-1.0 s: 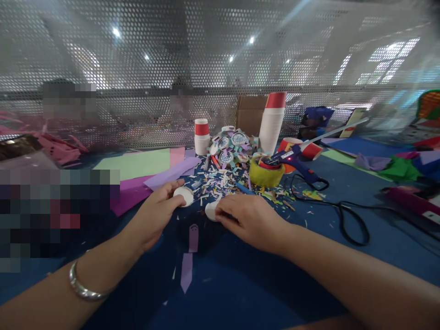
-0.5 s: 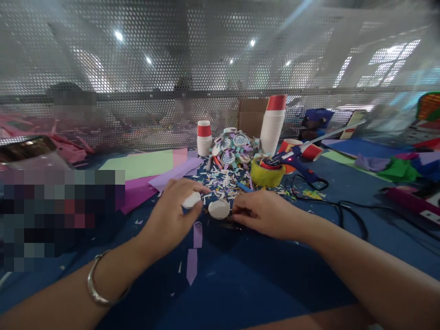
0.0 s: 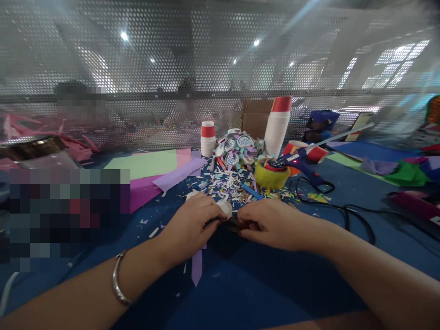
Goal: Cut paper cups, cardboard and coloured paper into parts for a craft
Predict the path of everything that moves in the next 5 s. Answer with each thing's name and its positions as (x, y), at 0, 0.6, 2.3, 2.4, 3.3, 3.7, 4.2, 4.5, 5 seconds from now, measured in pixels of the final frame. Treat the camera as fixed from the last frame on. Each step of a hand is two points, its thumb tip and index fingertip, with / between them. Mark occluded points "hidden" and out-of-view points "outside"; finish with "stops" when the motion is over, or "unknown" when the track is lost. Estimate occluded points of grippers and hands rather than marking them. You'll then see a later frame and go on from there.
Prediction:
large brown cardboard sheet: (256, 119) (256, 119) (248, 118) (248, 116) (232, 150) (209, 199) (209, 238) (206, 241) (199, 239)
left hand: (218, 219)/(224, 223) (217, 203)/(222, 204) unknown
right hand: (244, 232)/(249, 233) (232, 243)/(237, 245) (241, 107)/(242, 102) (244, 100)/(246, 99) unknown

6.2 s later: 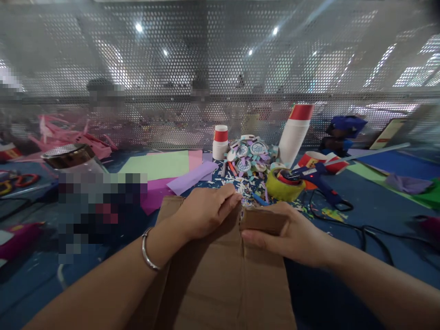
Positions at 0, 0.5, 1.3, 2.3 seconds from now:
large brown cardboard sheet: (219, 268) (216, 270) (212, 267) (191, 266)
left hand: (237, 197)/(230, 204) (233, 192)/(226, 199) (228, 192)/(221, 196) (218, 183)/(212, 189)
right hand: (244, 243)/(256, 241) (242, 246)/(258, 255) (241, 259)/(237, 249) (242, 272)/(242, 269)

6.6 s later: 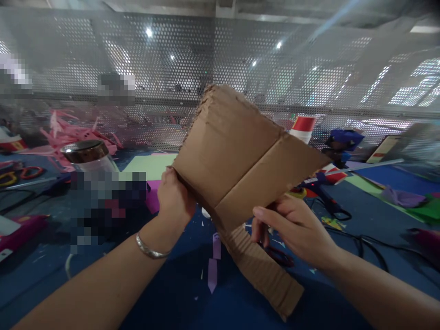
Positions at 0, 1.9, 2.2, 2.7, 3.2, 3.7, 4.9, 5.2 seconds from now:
large brown cardboard sheet: (241, 158) hidden (271, 138) stops
corrugated cardboard strip: (263, 270) (263, 270) (263, 270) (253, 244) (251, 211) (251, 207) (243, 257) (260, 266)
left hand: (178, 169)/(185, 167) (222, 179)/(223, 186) (232, 190)/(218, 202) (226, 207)/(223, 211) (217, 175)/(214, 180) (212, 176)/(213, 174) (259, 234)/(245, 247) (268, 228)/(253, 245)

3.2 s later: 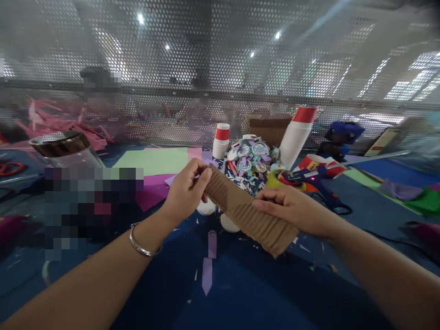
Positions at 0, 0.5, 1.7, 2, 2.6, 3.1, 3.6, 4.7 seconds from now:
corrugated cardboard strip: (247, 211) (247, 206) (238, 265) (258, 278) (248, 273) (244, 266) (211, 200) (184, 216)
small corrugated cardboard piece: hidden hidden hidden hidden (274, 261) (274, 254) (285, 231) (240, 199)
left hand: (211, 171)/(208, 176) (205, 171)/(206, 169) (256, 236)/(240, 251) (266, 230)/(250, 249) (259, 224)/(245, 241) (255, 218)/(241, 235) (208, 172)/(202, 181) (246, 201)/(245, 200)
right hand: (252, 205)/(254, 214) (262, 213)/(266, 223) (255, 259)/(263, 268) (267, 251)/(282, 266) (258, 253)/(267, 262) (259, 269)/(264, 258) (266, 229)/(269, 231) (257, 243)/(266, 243)

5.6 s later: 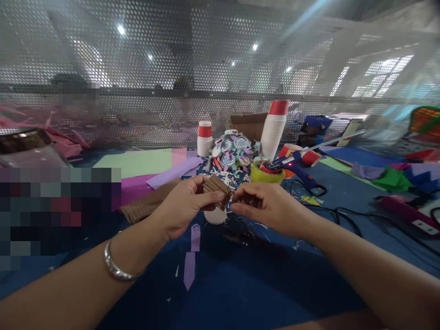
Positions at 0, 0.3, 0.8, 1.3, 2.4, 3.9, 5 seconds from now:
small corrugated cardboard piece: (217, 192) (226, 205) (230, 212) (229, 213) (233, 208) (222, 195) (200, 191)
left hand: (228, 193)/(223, 189) (238, 206)/(235, 205) (244, 202)/(237, 213) (242, 197)/(233, 209) (243, 193)/(237, 205) (240, 191)/(237, 194) (217, 179)/(205, 178)
right hand: (232, 209)/(236, 210) (236, 210)/(243, 218) (236, 211)/(250, 225) (238, 210)/(248, 226) (242, 206)/(247, 218) (236, 207)/(239, 216) (246, 193)/(251, 198)

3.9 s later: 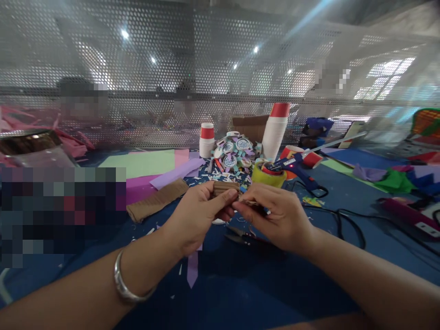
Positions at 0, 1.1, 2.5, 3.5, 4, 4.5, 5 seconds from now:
small corrugated cardboard piece: (225, 194) (204, 191) (226, 202) (228, 206) (235, 218) (230, 211) (228, 209)
left hand: (243, 191)/(240, 194) (220, 179)/(208, 178) (240, 209)/(237, 210) (235, 201)/(236, 210) (241, 203)/(236, 216) (241, 194)/(235, 209) (242, 202)/(231, 214)
right hand: (239, 207)/(242, 215) (248, 194)/(253, 199) (242, 203)/(243, 210) (240, 203)/(240, 208) (240, 208)/(250, 220) (240, 200)/(245, 213) (238, 205)/(242, 215)

